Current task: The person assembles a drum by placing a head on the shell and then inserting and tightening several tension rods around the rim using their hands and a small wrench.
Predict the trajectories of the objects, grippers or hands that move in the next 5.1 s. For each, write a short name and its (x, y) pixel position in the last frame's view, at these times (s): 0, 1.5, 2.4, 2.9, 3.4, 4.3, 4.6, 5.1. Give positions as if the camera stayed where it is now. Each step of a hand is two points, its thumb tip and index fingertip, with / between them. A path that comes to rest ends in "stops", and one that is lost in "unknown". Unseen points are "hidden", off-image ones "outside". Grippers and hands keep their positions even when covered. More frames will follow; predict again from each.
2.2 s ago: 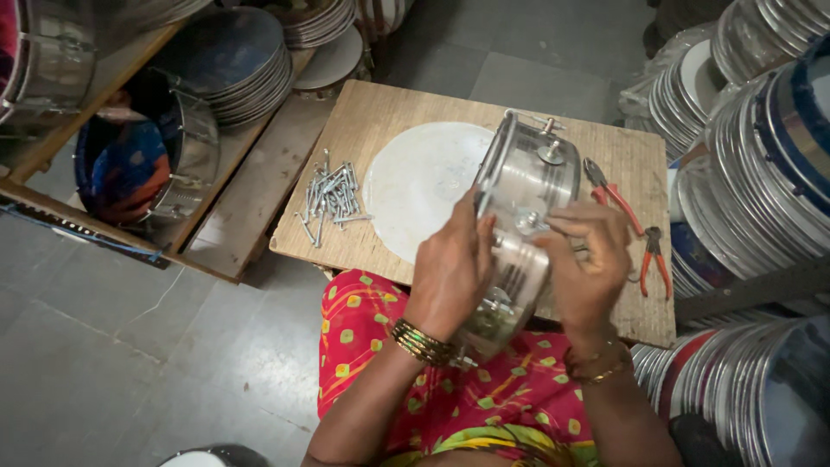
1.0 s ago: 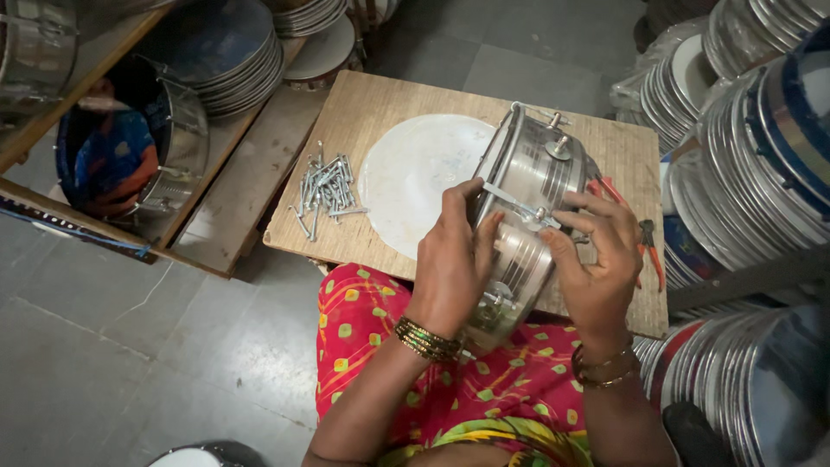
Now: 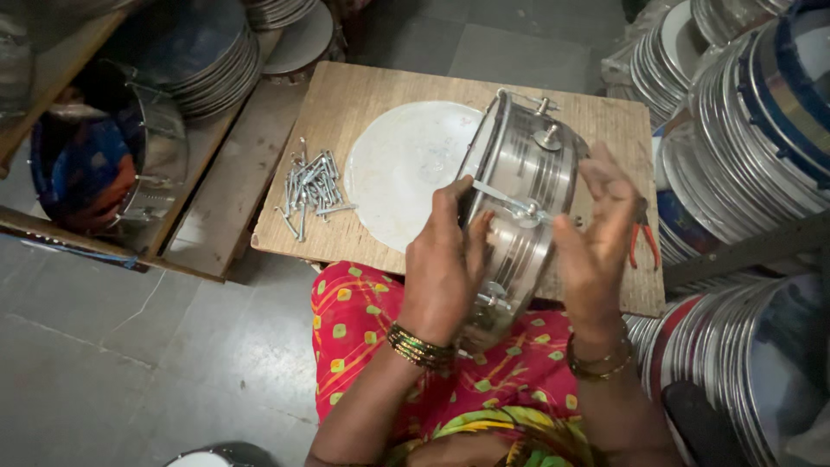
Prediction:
left hand: (485, 213)/(461, 177) (482, 215)/(455, 182) (484, 220)/(455, 185) (484, 221)/(458, 187) (482, 225)/(457, 189) (484, 235)/(458, 181) stops
right hand: (554, 212)/(597, 165) (539, 215)/(543, 204) (525, 224)/(542, 208) (534, 218)/(547, 206) (537, 215)/(543, 208) (538, 219)/(545, 213) (528, 230)/(543, 208) (539, 220)/(542, 213)

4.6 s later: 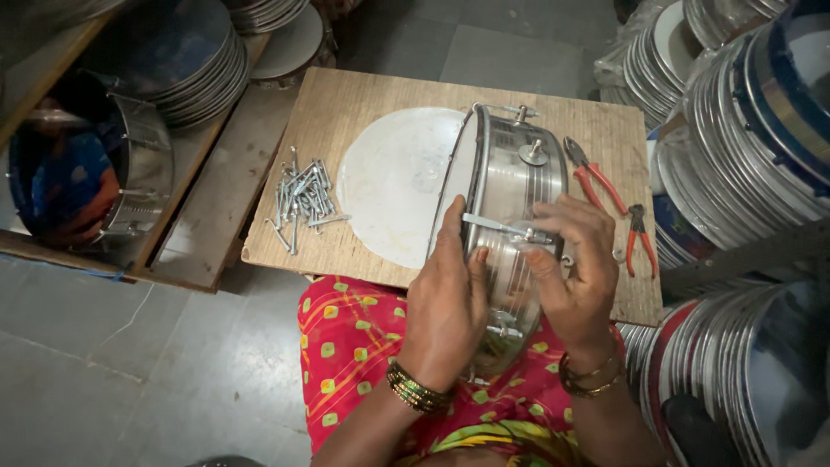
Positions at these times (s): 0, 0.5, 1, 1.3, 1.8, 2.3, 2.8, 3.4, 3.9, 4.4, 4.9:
steel drum with white head: (499, 236) (496, 235) (496, 244) (504, 252) (485, 279) (469, 277) (453, 285) (455, 268) (449, 230) (457, 232) (478, 250)
hooked metal tension rod: (498, 227) (497, 229) (498, 222) (493, 245) (474, 313) (448, 331) (411, 363) (427, 395) (427, 351) (435, 343) (461, 342)
hooked metal tension rod: hidden hidden hidden hidden hidden hidden (553, 244) (553, 244) (553, 244) (564, 239) (579, 233)
left hand: (478, 255)/(449, 197) (479, 254)/(449, 198) (477, 245)/(449, 193) (473, 271)/(445, 216) (456, 251)/(444, 204) (442, 284)/(436, 230) (405, 302)/(401, 255) (402, 346)/(382, 300) (390, 304)/(366, 261) (401, 291)/(374, 243) (434, 292)/(413, 235)
right hand: (523, 247)/(539, 224) (534, 236)/(538, 228) (535, 230)/(534, 225) (529, 253)/(530, 247) (584, 293)/(565, 287) (512, 280)/(488, 278) (506, 258)/(484, 255) (516, 220)/(498, 215) (511, 270)/(505, 262) (524, 253)/(524, 246) (534, 247)/(535, 238)

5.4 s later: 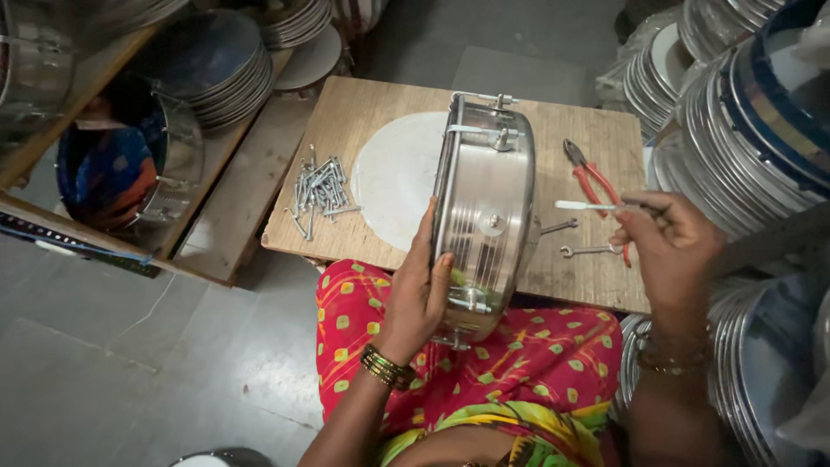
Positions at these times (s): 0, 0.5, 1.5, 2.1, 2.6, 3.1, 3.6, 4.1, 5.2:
steel drum with white head: (482, 218) (484, 221) (475, 219) (473, 221) (476, 224) (473, 216) (482, 206) (488, 205) (462, 219)
hooked metal tension rod: (469, 305) (472, 306) (470, 314) (465, 316) (469, 317) (472, 318) (478, 308) (484, 304) (445, 328)
hooked metal tension rod: (594, 206) (547, 230) (499, 229) (533, 226) (497, 237) (481, 236) (502, 227) (506, 233) (458, 244)
left hand: (448, 256)/(428, 201) (451, 259)/(430, 204) (449, 266)/(428, 210) (447, 270)/(425, 215) (449, 269)/(427, 213) (455, 272)/(430, 215) (466, 267)/(450, 209) (467, 267)/(452, 212) (430, 254)/(403, 202)
right hand: (625, 208)/(625, 196) (555, 233)/(579, 209) (504, 229)/(490, 201) (570, 224)/(570, 204) (525, 242)/(531, 229) (521, 247)/(517, 233) (535, 243)/(537, 235) (538, 234)/(549, 221) (477, 264)/(493, 248)

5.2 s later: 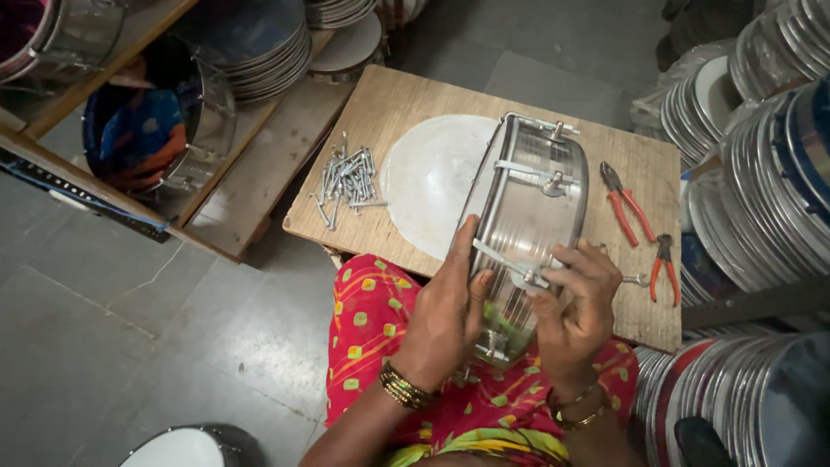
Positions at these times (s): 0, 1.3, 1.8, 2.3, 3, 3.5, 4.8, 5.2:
hooked metal tension rod: (490, 352) (500, 361) stops
hooked metal tension rod: (510, 263) (516, 281) (517, 291) stops
left hand: (484, 273)/(464, 215) (494, 288)/(466, 228) (494, 297)/(470, 237) stops
right hand: (528, 287)/(548, 273) (543, 299)/(558, 288) (555, 294)/(573, 276) (561, 287)/(593, 252) (551, 312)/(556, 307) (604, 351)/(561, 294) (549, 315)/(556, 297) (556, 306)/(556, 297)

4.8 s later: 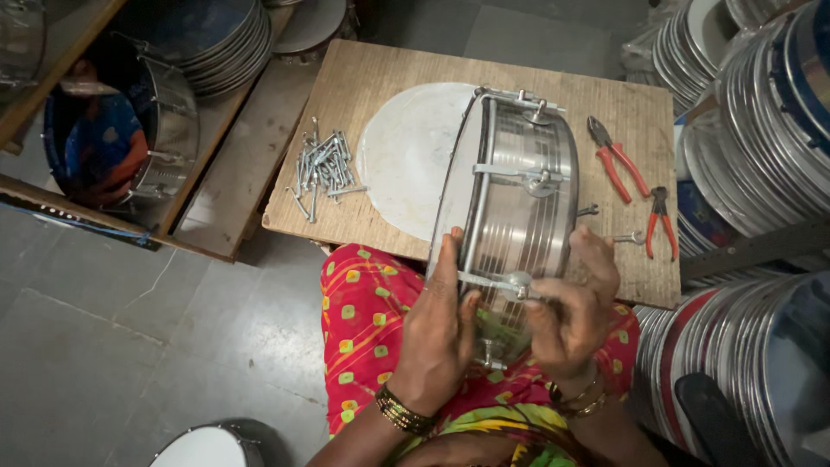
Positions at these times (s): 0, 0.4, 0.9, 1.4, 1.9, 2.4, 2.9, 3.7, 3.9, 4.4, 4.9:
steel drum with white head: (506, 228) (506, 226) (514, 226) (507, 223) (508, 226) (504, 225) (511, 219) (536, 206) (536, 203) (525, 214) (516, 233)
hooked metal tension rod: (489, 363) (491, 359) (496, 362) (495, 356) (496, 357) (492, 353) (480, 336) (518, 322) (514, 320) (505, 330) (500, 349)
hooked metal tension rod: (497, 284) (500, 281) (497, 285) (483, 280) (492, 276) (489, 272) (498, 255) (548, 241) (547, 241) (539, 245) (540, 261)
small dark steel wrench: (585, 211) (585, 211) (585, 211) (585, 211) (585, 211) (585, 211) (585, 211) (563, 217) (584, 208) hidden hidden
left hand: (472, 294)/(440, 236) (473, 291)/(442, 235) (474, 297)/(445, 239) (459, 290)/(426, 238) (467, 289)/(437, 232) (464, 284)/(432, 230) (496, 208)/(457, 128) (531, 171)/(522, 109) (531, 172)/(528, 108) (522, 176)/(519, 112) (524, 194)/(513, 126)
right hand: (534, 300)/(540, 279) (541, 289)/(541, 278) (530, 298)/(536, 287) (525, 283)/(536, 276) (526, 285)/(538, 275) (521, 277)/(528, 268) (518, 264)/(533, 254) (568, 218)/(568, 204) (557, 221)/(555, 214) (557, 222)/(558, 217) (560, 223)/(559, 220)

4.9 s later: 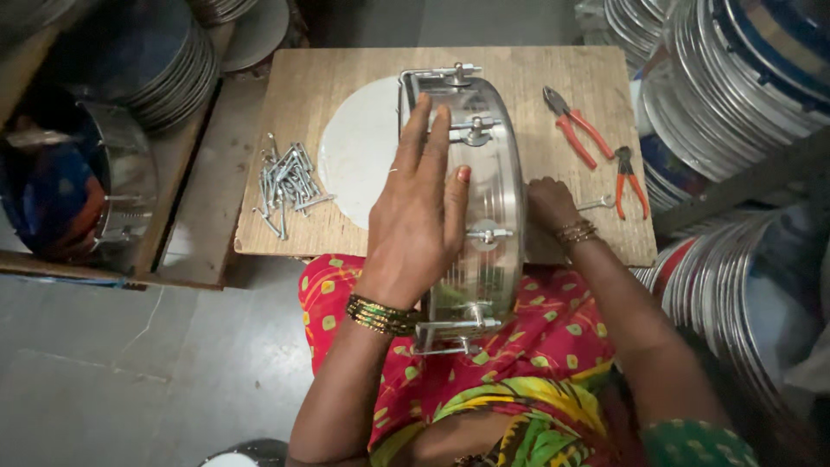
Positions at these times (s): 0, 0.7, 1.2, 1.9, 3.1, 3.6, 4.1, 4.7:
steel drum with white head: (460, 210) (463, 213) (453, 213) (451, 219) (456, 213) (444, 218) stops
hooked metal tension rod: (460, 324) (465, 325) (460, 328) (454, 336) (457, 348) (448, 351) stops
hooked metal tension rod: (488, 233) (500, 235) (495, 240) (485, 248) (491, 265) (478, 269) (487, 277) (479, 281)
small dark steel wrench: hidden (632, 184) (569, 263) (529, 204) (576, 285) (576, 275) (564, 275) (555, 327)
left hand: (462, 171)/(441, 106) (475, 171)/(450, 108) (471, 174)/(440, 109) (464, 196)/(435, 120) (451, 203)/(406, 143) (439, 202)/(389, 142) (446, 212)/(401, 155) (443, 216)/(397, 159)
right hand: (530, 201)/(529, 197) (670, 172)/(677, 162) (595, 269)/(617, 261) (527, 163)/(529, 141) (546, 295)/(554, 261) (590, 272)/(637, 248) (569, 259)/(585, 237) (576, 355)/(579, 326)

